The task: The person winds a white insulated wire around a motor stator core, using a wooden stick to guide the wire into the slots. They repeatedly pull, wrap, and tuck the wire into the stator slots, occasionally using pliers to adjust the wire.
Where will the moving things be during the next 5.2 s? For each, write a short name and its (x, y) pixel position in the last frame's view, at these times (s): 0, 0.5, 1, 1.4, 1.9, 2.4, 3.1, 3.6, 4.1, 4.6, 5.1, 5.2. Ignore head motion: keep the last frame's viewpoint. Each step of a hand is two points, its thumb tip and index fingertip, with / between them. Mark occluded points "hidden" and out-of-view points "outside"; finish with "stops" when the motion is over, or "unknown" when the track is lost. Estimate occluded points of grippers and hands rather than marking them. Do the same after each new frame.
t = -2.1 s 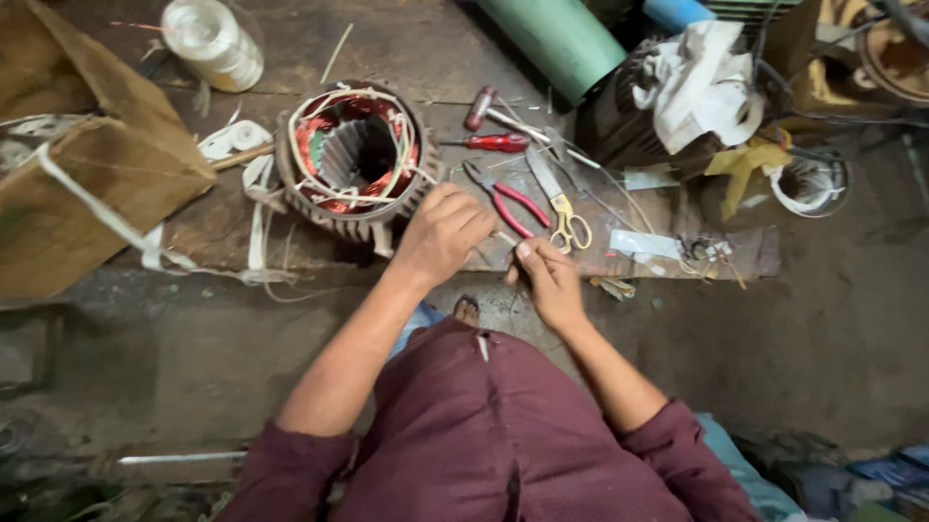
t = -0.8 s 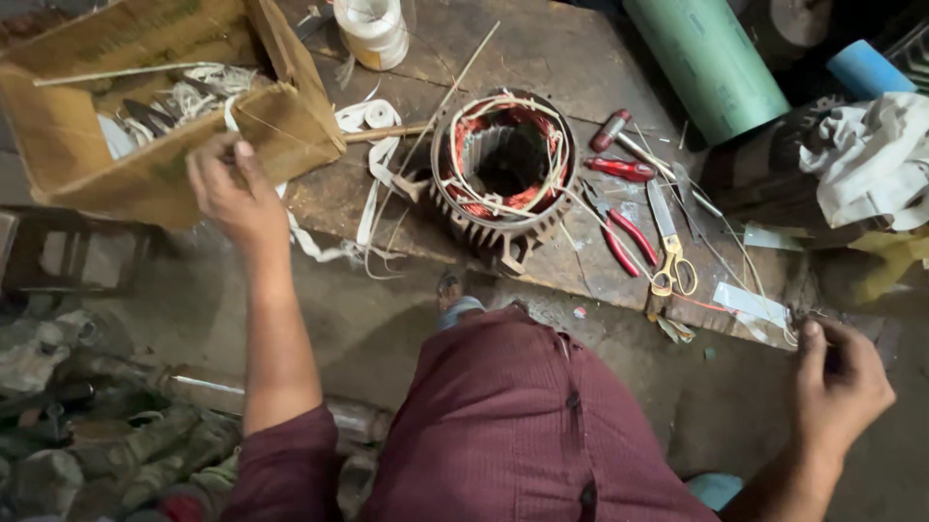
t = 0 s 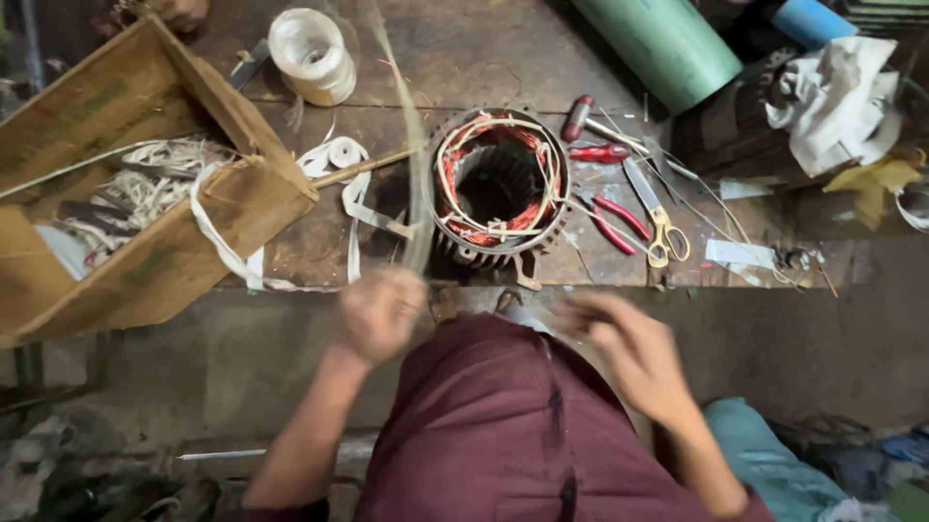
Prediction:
gold-handled scissors: (658, 220) (658, 220) (658, 220) (658, 220) (658, 220) (658, 220) (658, 220) (648, 227) (676, 232) (717, 239) (731, 249) (740, 252)
long white insulating sleeve: (414, 145) (660, 342) (571, 219) (588, 219) (602, 229) (643, 253) (912, 126) (743, 343) (788, 255) (898, 310) outside outside
left hand: (418, 286)/(413, 281) (505, 348)/(508, 311) (509, 195)/(540, 175) (520, 200)/(538, 187) (520, 195)/(537, 185) (586, 237)/(609, 224) (533, 91)/(515, 85) (730, 109)/(705, 86) (687, 142)/(682, 136) (693, 176)/(682, 171) (785, 301)/(759, 262) (787, 373)/(792, 317)
right hand: (593, 325)/(574, 294) (855, 334)/(855, 293) (594, 244)/(593, 226) (601, 242)/(600, 221) (627, 275)/(620, 253) (626, 279)/(646, 260) (668, 252)/(684, 237) (651, 257)/(656, 253) (717, 288)/(731, 292) (683, 268)/(707, 271) (701, 282)/(713, 287) (704, 285)/(715, 294)

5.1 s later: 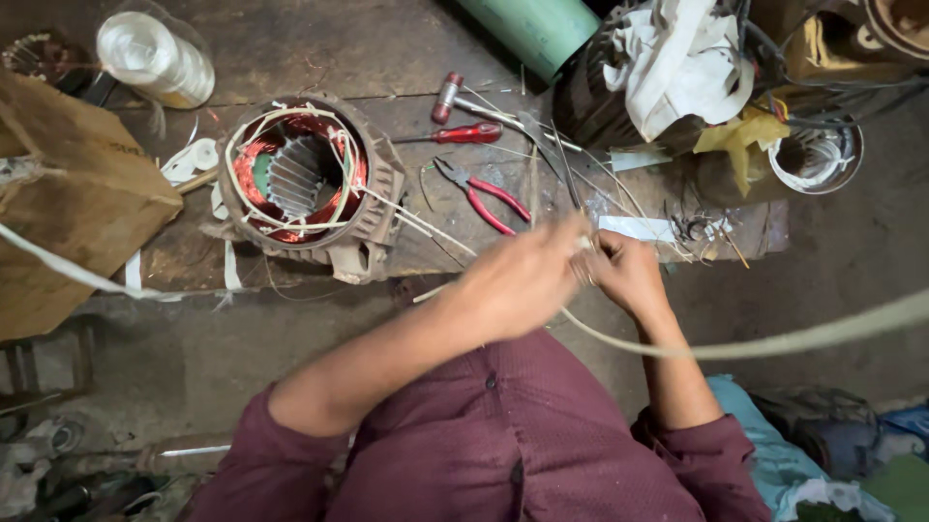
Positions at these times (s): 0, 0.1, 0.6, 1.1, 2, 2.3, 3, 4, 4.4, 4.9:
gold-handled scissors: (579, 215) (590, 216) (602, 242) (546, 185) (531, 135) stops
long white insulating sleeve: (697, 352) (718, 407) (569, 138) (381, 224) stops
short white insulating sleeve piece: (533, 186) (533, 186) (429, 180) (415, 145) (811, 248) (815, 309) (812, 518) (754, 325) (698, 279) (563, 222)
left hand: (593, 268)/(576, 227) (596, 350)/(612, 286) (549, 174)/(556, 160) (529, 160)/(535, 147) (481, 299)/(500, 285) (427, 282)/(450, 269) (435, 309)/(440, 297) (502, 279)/(530, 236) (512, 277)/(520, 241) (459, 223)/(452, 189)
right hand: (575, 253)/(595, 257) (582, 256)/(599, 264) (587, 275)/(628, 277) (558, 192)/(558, 173) (831, 222)/(805, 206) (713, 258)/(707, 245) (667, 318)/(706, 285) (597, 256)/(617, 233) (549, 253)/(560, 237) (507, 203)/(509, 188)

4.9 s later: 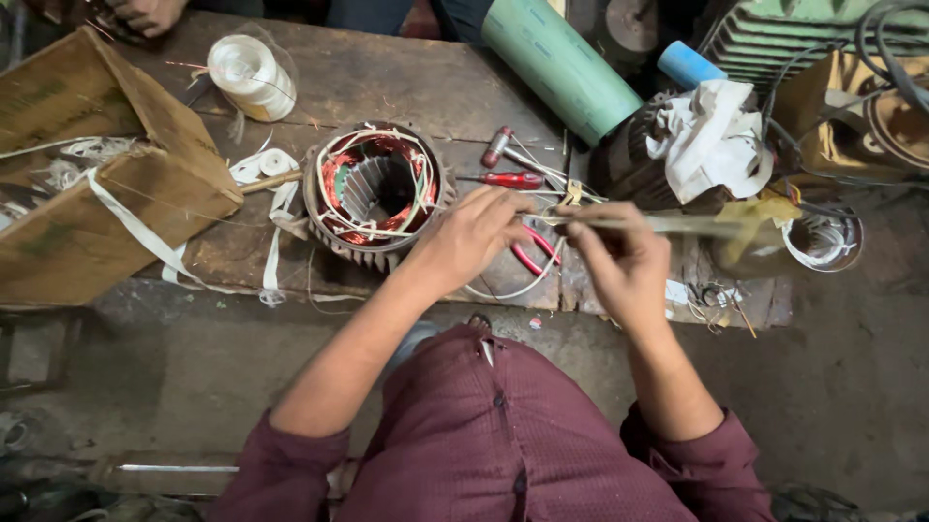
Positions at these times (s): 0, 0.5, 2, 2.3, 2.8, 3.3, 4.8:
short white insulating sleeve piece: (646, 225) (629, 197) (571, 296) (540, 264) (500, 219) (479, 202) (434, 217)
left hand: (526, 235)/(526, 206) (494, 216)/(499, 205) (578, 325)/(572, 290) (534, 262)/(533, 243) (447, 210)/(460, 195) (441, 197)/(450, 179) (509, 271)/(529, 264)
right hand: (571, 224)/(574, 212) (534, 208)/(538, 222) (754, 402)/(711, 380) (768, 393)/(714, 399) (580, 237)/(573, 236) (585, 209)/(555, 207) (576, 220)/(580, 212)

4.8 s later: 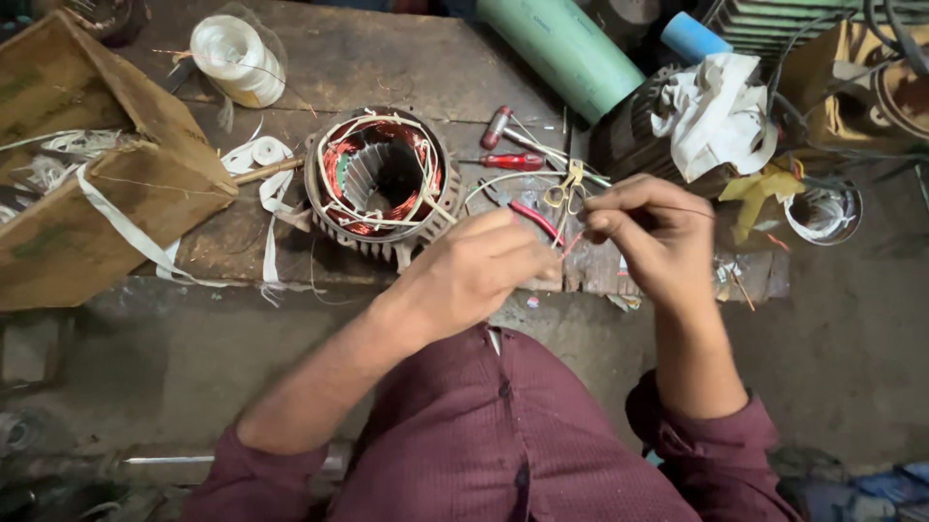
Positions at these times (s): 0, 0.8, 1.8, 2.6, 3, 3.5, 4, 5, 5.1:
short white insulating sleeve piece: (446, 215) (421, 205) (361, 214) (383, 176) (399, 173) (419, 171) (436, 178) (432, 181) (416, 176)
left hand: (524, 270)/(547, 263) (494, 265)/(522, 250) (470, 268)/(464, 255) (406, 191)/(383, 178) (375, 161)/(361, 146) (402, 157)/(404, 135) (437, 158)/(448, 139) (430, 182)/(420, 139) (425, 179)/(412, 142)
right hand: (592, 213)/(596, 205) (581, 203)/(593, 208) (542, 257)/(538, 253) (481, 208)/(479, 201) (544, 201)/(555, 178) (546, 244)/(561, 221) (527, 239)/(531, 224) (490, 230)/(493, 224) (504, 238)/(510, 233)

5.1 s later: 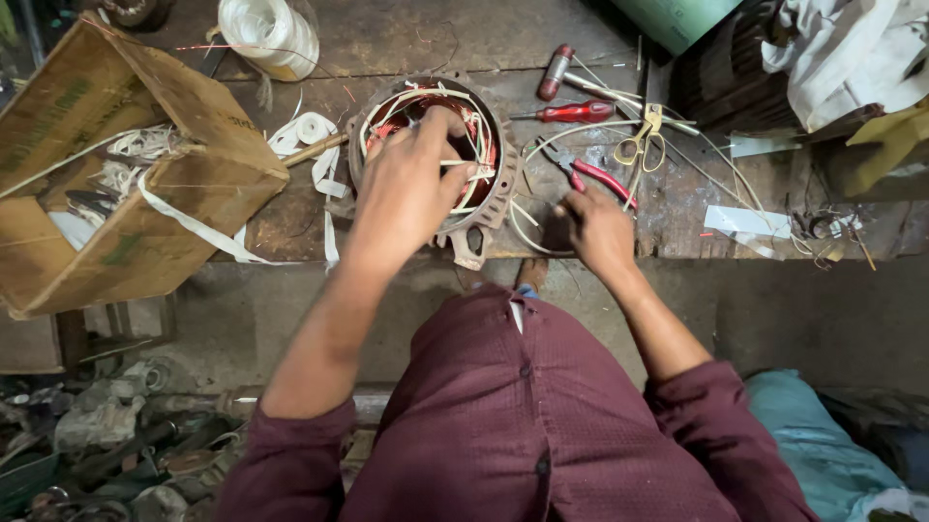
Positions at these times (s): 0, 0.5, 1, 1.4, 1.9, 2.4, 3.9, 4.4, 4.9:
long white insulating sleeve: (540, 249) (540, 249) (550, 279) (550, 292) (575, 266) stops
short white insulating sleeve piece: (462, 164) (470, 150) (475, 145) (515, 207) (521, 209) (508, 207) stops
left hand: (472, 170)/(455, 131) (479, 152)/(472, 144) (483, 171)/(463, 138) (490, 177)/(489, 140) (485, 186)/(491, 159) (468, 200)/(480, 176) outside/(439, 5) unknown
right hand: (560, 211)/(566, 204) (567, 231)/(572, 226) (596, 260)/(599, 251) (626, 266)/(623, 253) (616, 269)/(625, 233) (526, 218)/(531, 227) (632, 262)/(634, 237) (648, 251)/(648, 225) (605, 228)/(606, 199)

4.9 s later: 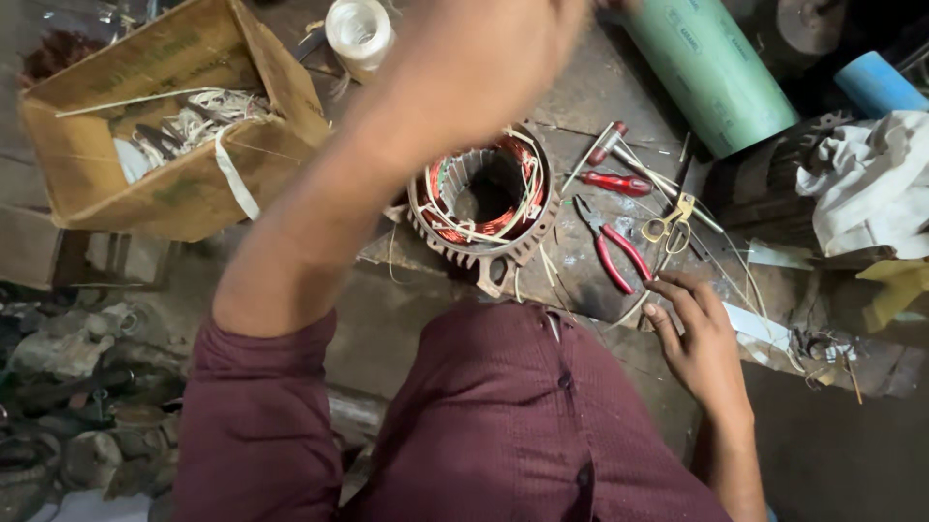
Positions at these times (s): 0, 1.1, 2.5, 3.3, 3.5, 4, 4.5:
left hand: outside/(552, 10) (448, 162)/(439, 122) (511, 154)/(527, 111) (530, 161)/(553, 151) (511, 157)/(544, 164) (506, 163)/(533, 170) (504, 159)/(522, 170)
right hand: (647, 309)/(653, 282) (504, 138)/(512, 97) (550, 162)/(566, 116) (638, 202)/(632, 183) (616, 252)/(607, 246) (579, 284)/(578, 282) (580, 287)/(570, 281)

